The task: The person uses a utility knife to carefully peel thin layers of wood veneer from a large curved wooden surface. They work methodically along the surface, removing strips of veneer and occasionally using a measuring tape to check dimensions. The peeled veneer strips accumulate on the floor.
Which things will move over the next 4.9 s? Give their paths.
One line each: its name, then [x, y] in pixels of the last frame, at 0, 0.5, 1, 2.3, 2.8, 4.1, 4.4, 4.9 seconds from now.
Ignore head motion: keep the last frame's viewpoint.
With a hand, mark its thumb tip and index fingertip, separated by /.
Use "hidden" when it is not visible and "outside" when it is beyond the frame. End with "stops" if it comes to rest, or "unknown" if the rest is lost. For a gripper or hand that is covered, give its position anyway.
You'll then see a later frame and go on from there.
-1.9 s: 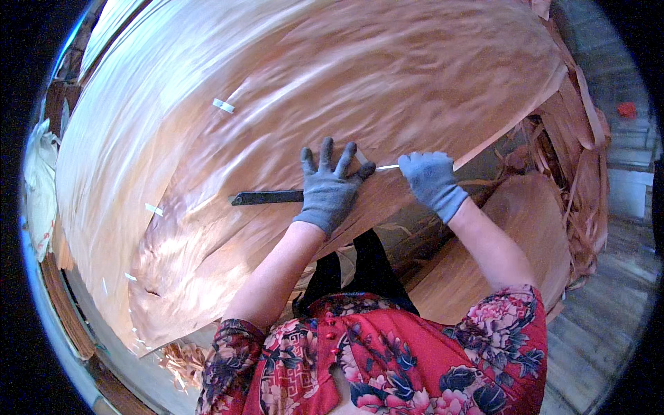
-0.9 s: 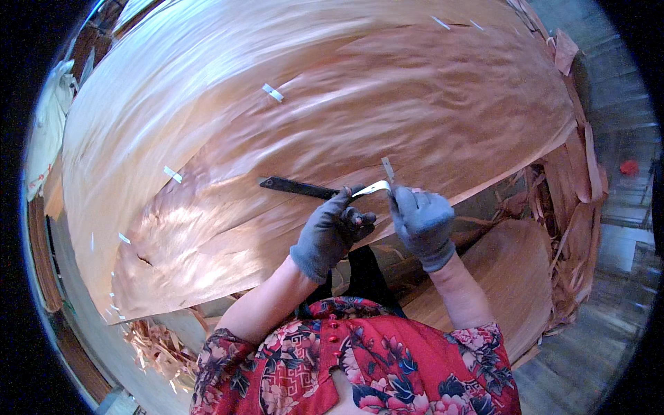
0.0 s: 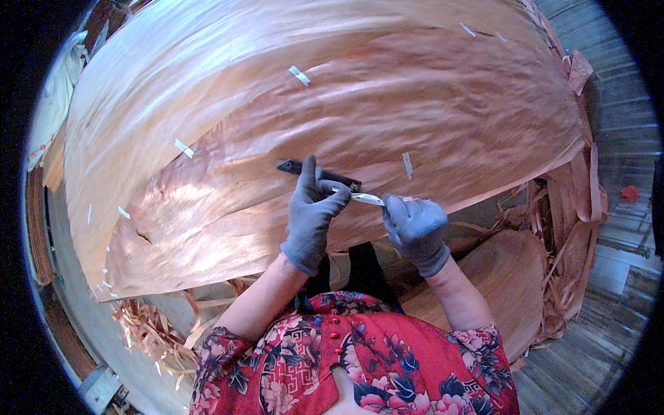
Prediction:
white paper tape strip: [366, 198] [356, 210] [324, 230] [230, 232] [227, 239] [298, 210] [311, 223] [299, 213]
left hand: [345, 193]/[313, 156] [337, 207]/[301, 143] [312, 233]/[281, 162] [219, 230]/[172, 216] [225, 217]/[178, 185] [251, 220]/[223, 185] [282, 210]/[278, 173] [277, 210]/[277, 180]
right hand: [388, 206]/[393, 201] [389, 229]/[399, 198] [335, 241]/[331, 237] [235, 245]/[237, 254] [232, 236]/[237, 247] [292, 192]/[293, 204] [294, 181]/[300, 192] [293, 192]/[292, 204]

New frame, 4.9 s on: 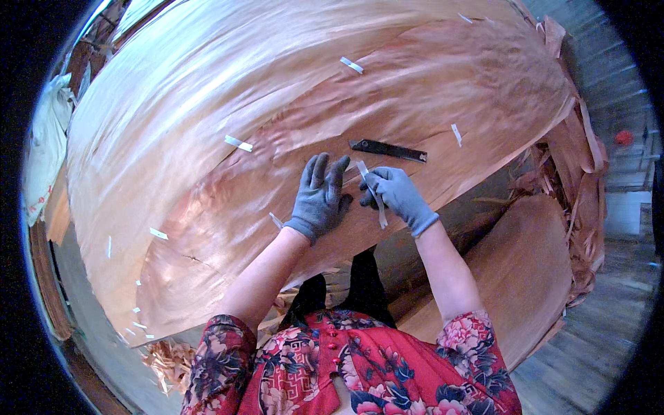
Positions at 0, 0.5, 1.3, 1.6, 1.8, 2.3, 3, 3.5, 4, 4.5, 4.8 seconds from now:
white paper tape strip: [373, 193] [371, 188] [373, 195] [362, 198] [395, 207] [389, 185] [404, 198] [359, 214] [309, 231] [194, 262] [193, 261]
left hand: [348, 196]/[348, 164] [347, 196]/[356, 161] [365, 174]/[361, 136] [365, 173]/[359, 133] [368, 179]/[359, 133] [371, 187]/[356, 131] [392, 189]/[401, 157] [399, 192]/[397, 146] [205, 267]/[178, 261] [210, 266]/[187, 252] [205, 257]/[177, 254]
right hand: [365, 173]/[363, 186] [366, 183]/[370, 197] [368, 187]/[371, 199] [359, 204]/[365, 210] [393, 210]/[393, 220] [385, 182]/[395, 196] [405, 202]/[408, 205] [384, 244]/[383, 237] [317, 229]/[313, 222] [216, 250]/[187, 234] [214, 246]/[187, 215]

